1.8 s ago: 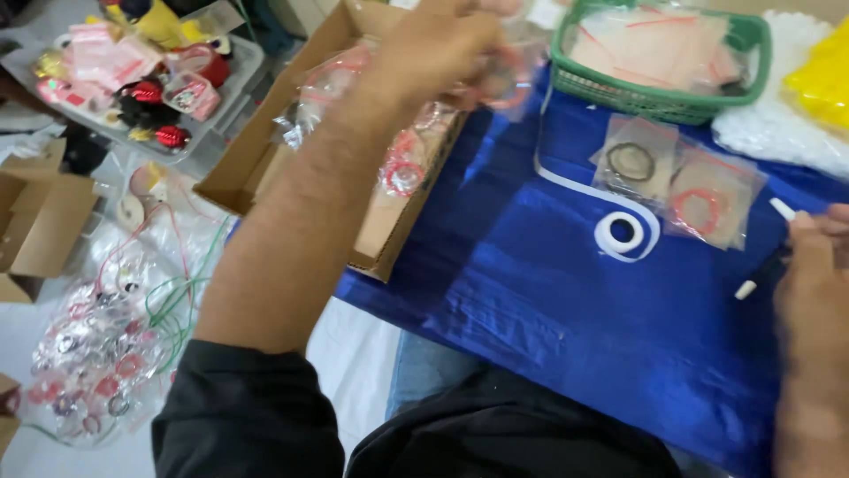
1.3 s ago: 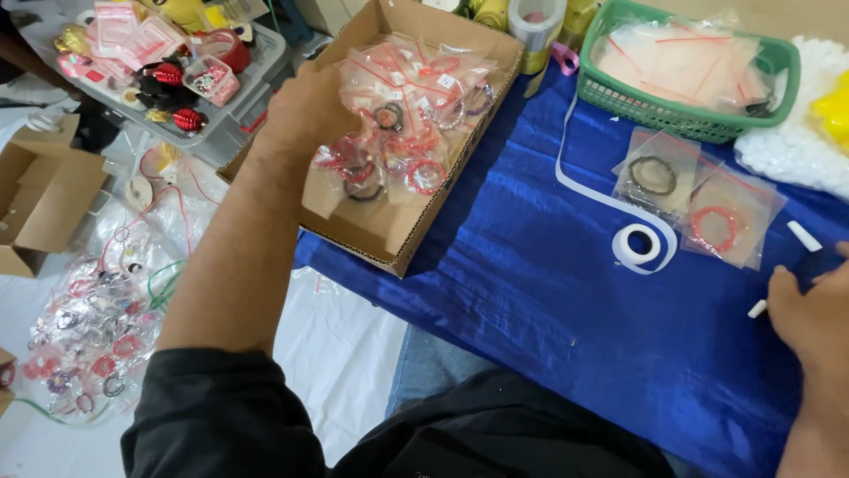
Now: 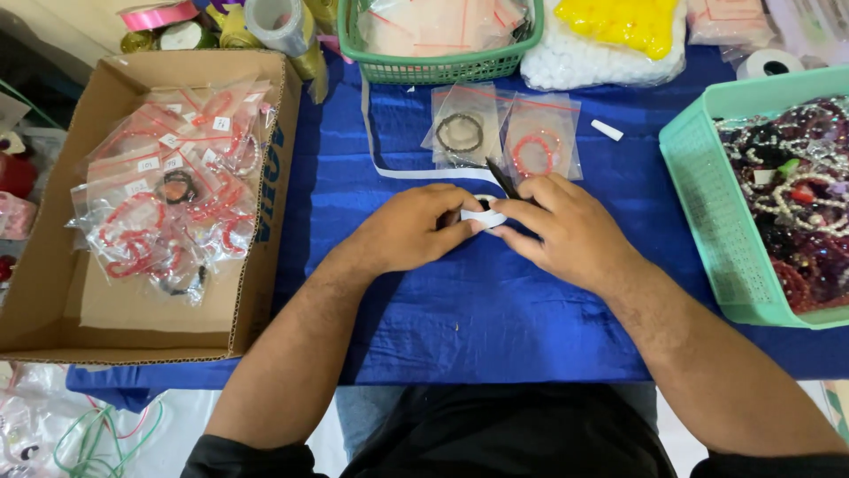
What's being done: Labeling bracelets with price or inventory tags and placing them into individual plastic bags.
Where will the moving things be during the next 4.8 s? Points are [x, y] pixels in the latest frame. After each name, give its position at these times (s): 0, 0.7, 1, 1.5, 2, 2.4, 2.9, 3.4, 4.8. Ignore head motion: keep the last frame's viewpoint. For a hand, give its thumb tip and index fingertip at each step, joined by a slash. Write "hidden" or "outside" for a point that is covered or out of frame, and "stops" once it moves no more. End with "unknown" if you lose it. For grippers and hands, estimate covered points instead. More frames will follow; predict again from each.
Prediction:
black marker with white end: [505, 182] [518, 184] [566, 171] [575, 250] [562, 253] [555, 254] [561, 246] [555, 251] [560, 244]
right hand: [502, 238]/[497, 206] [512, 235]/[509, 204] [528, 239]/[553, 150] [520, 237]/[506, 223] [509, 238]/[510, 228] [502, 240]/[505, 227] [510, 234]/[511, 227] [507, 241]/[508, 229] [510, 232]/[509, 221]

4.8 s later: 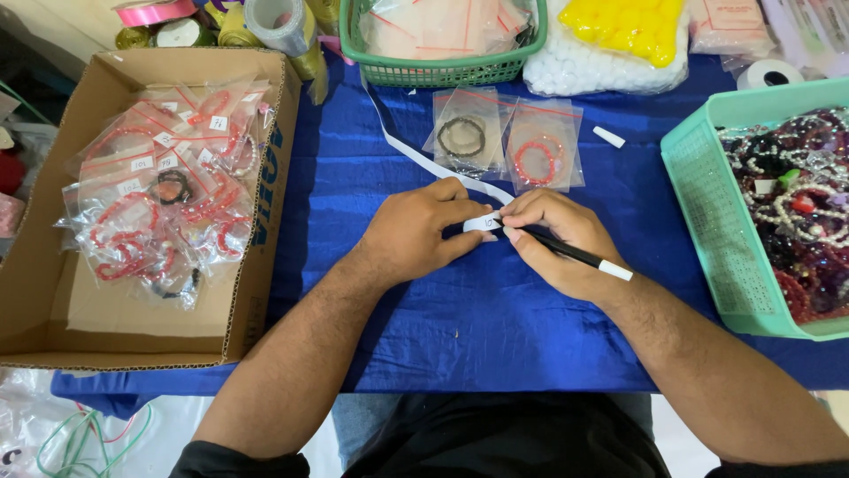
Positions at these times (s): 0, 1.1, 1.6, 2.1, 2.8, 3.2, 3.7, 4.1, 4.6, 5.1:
clear zip bag with red bead bracelet: [540, 149] [540, 149] [540, 149] [540, 149] [540, 149] [540, 149] [538, 147] [540, 148] [464, 201] [489, 231]
black marker with white end: [568, 250] [617, 180] [599, 186] [621, 186] stops
small white sticker marked 103: [488, 222] [490, 216] [490, 214] [494, 219] [494, 216] [497, 210] [492, 214] [487, 217] [480, 222] [516, 207]
left hand: [483, 244]/[492, 212] [489, 240]/[491, 209] [489, 237]/[490, 206] [482, 240]/[487, 210] [482, 244]/[489, 212] [478, 241]/[486, 208] [477, 245]/[480, 221] [490, 250]/[478, 208] [460, 178]/[477, 182] [489, 217]/[503, 218]
right hand: [512, 235]/[512, 225] [625, 166]/[629, 134] [624, 185]/[632, 143] [497, 236]/[509, 213] [497, 235]/[504, 205] [508, 225]/[511, 213] [540, 187]/[555, 135] [553, 176]/[563, 134] [492, 262]/[488, 221] [535, 212]/[531, 206]

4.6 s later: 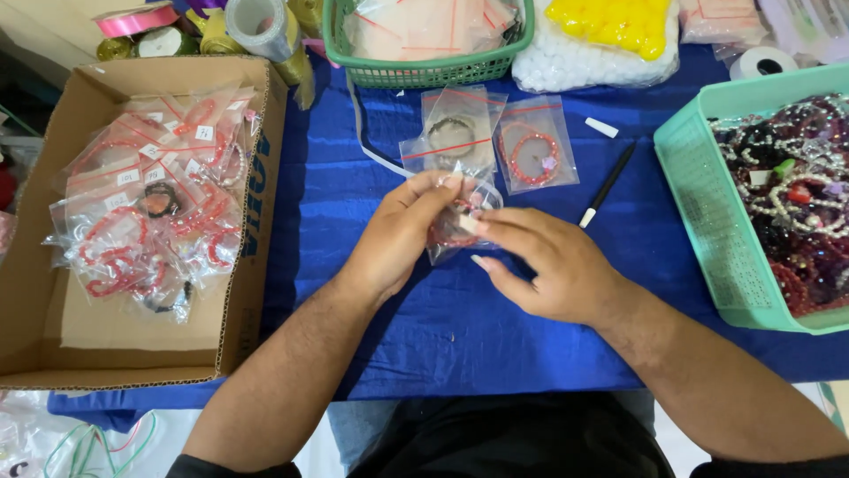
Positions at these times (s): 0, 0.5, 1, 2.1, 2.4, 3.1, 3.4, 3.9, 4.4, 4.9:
clear zip bag with red bead bracelet: [454, 202] [480, 232] [477, 236] [469, 243] [441, 233] [130, 241] [126, 248] [118, 264] stops
black marker with white end: [609, 183] [609, 183] [609, 183] [609, 183] [609, 183] [609, 183] [609, 183] [609, 177] [512, 218] [521, 221]
small white sticker marked 103: [468, 224] [505, 206] [507, 210] [498, 212] [463, 188] hidden hidden hidden [138, 230] [138, 230]
left hand: [449, 178]/[467, 182] [479, 217]/[494, 217] [488, 227]/[499, 221] [482, 222]/[485, 220] [453, 193]/[447, 187] [152, 222]/[127, 210] [173, 205]/[86, 167] [464, 249]/[478, 224] [487, 248]/[484, 224] [481, 254]/[484, 227]
right hand: [483, 263]/[477, 222] [526, 210]/[521, 205] [518, 215]/[522, 204] [523, 206]/[545, 177] [542, 184]/[568, 161] [584, 157]/[603, 143] [610, 148]/[630, 135] [613, 164]/[636, 133] [506, 254]/[498, 218] [509, 245]/[510, 223]

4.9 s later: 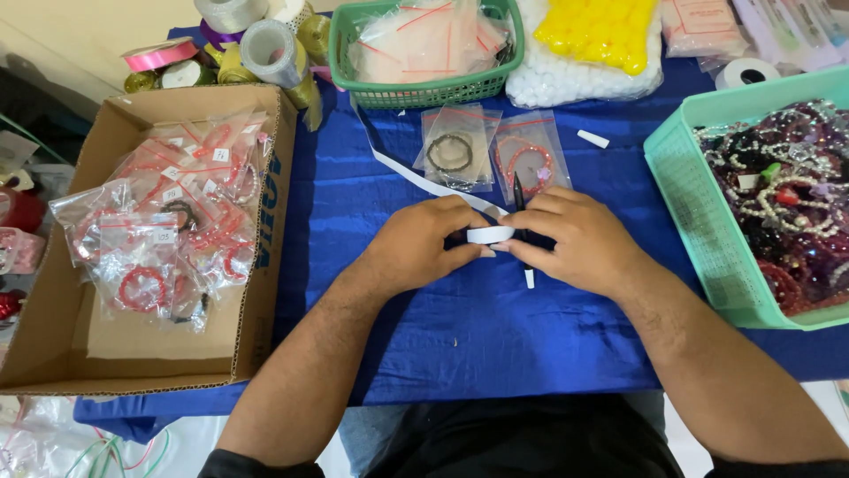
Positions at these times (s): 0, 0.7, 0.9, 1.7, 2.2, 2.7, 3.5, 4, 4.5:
black marker with white end: [523, 228] [562, 201] [584, 250] [560, 257] [559, 260] [561, 262] [577, 251] stops
right hand: [509, 248]/[509, 227] [538, 221]/[554, 175] [543, 230]/[532, 240] [504, 249]/[504, 237] [503, 256]/[502, 243] [503, 253]/[506, 239] [518, 246]/[514, 235] stops

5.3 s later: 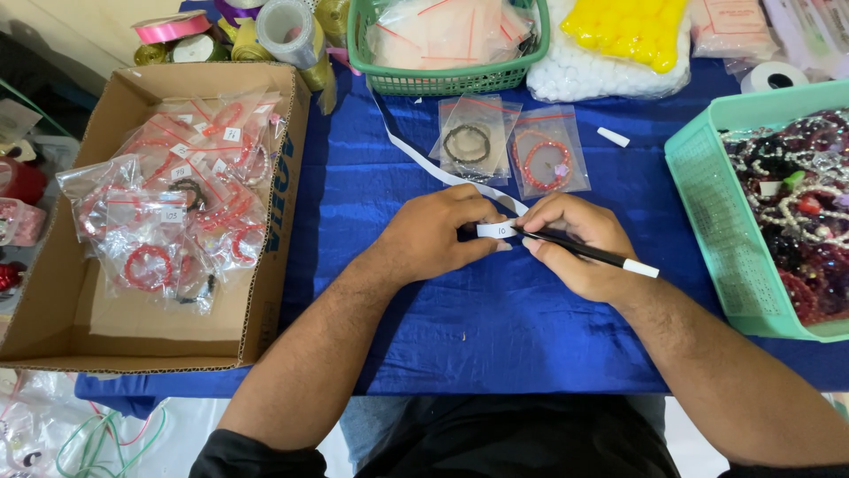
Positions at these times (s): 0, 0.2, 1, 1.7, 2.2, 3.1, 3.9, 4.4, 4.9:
black marker with white end: [589, 251] [589, 251] [582, 249] [586, 250] [587, 250] [612, 191] [639, 167] stops
right hand: [534, 243]/[532, 231] [533, 244]/[532, 232] [528, 241]/[530, 231] [530, 240]/[535, 233] [530, 244]/[535, 237] [632, 188]/[627, 148] [502, 239]/[516, 212] [507, 235]/[519, 212] [518, 229]/[524, 221]

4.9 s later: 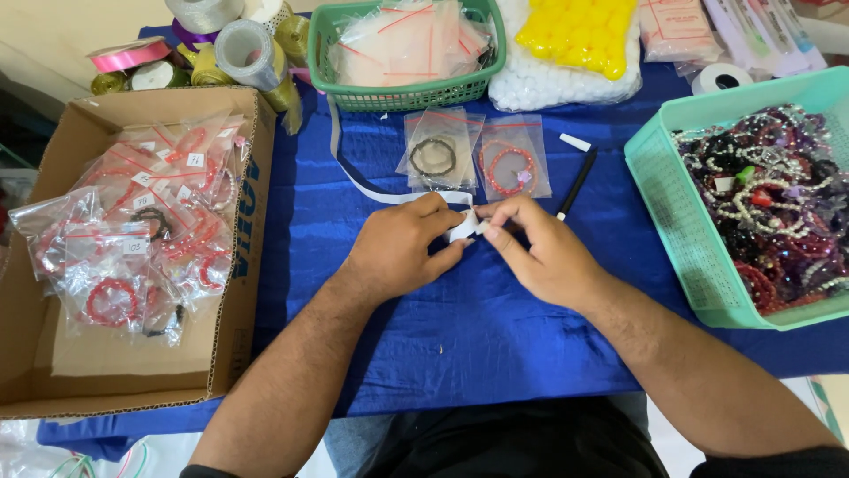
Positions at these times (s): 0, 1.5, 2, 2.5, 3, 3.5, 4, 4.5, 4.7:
clear zip bag with red bracelet with purple charm: [513, 158] [511, 197] [476, 216] [473, 233] [474, 239] [478, 241] [471, 242] [468, 242] [468, 248]
small white sticker marked 104: [482, 227] hidden [496, 232] [507, 205] [505, 213] [503, 217] [496, 223] stops
left hand: [460, 250]/[463, 224] [465, 214]/[475, 234] [452, 202]/[448, 186] [462, 206]/[479, 198] [473, 220]/[489, 205] [478, 226]/[492, 213] [482, 235]/[483, 215] stops
right hand: [489, 237]/[494, 228] [524, 213]/[560, 164] [515, 278]/[518, 239] [526, 228]/[527, 212] [519, 218]/[522, 214] [516, 224]/[526, 220] [510, 230]/[513, 226] [513, 227]/[534, 217] [519, 220]/[533, 201]

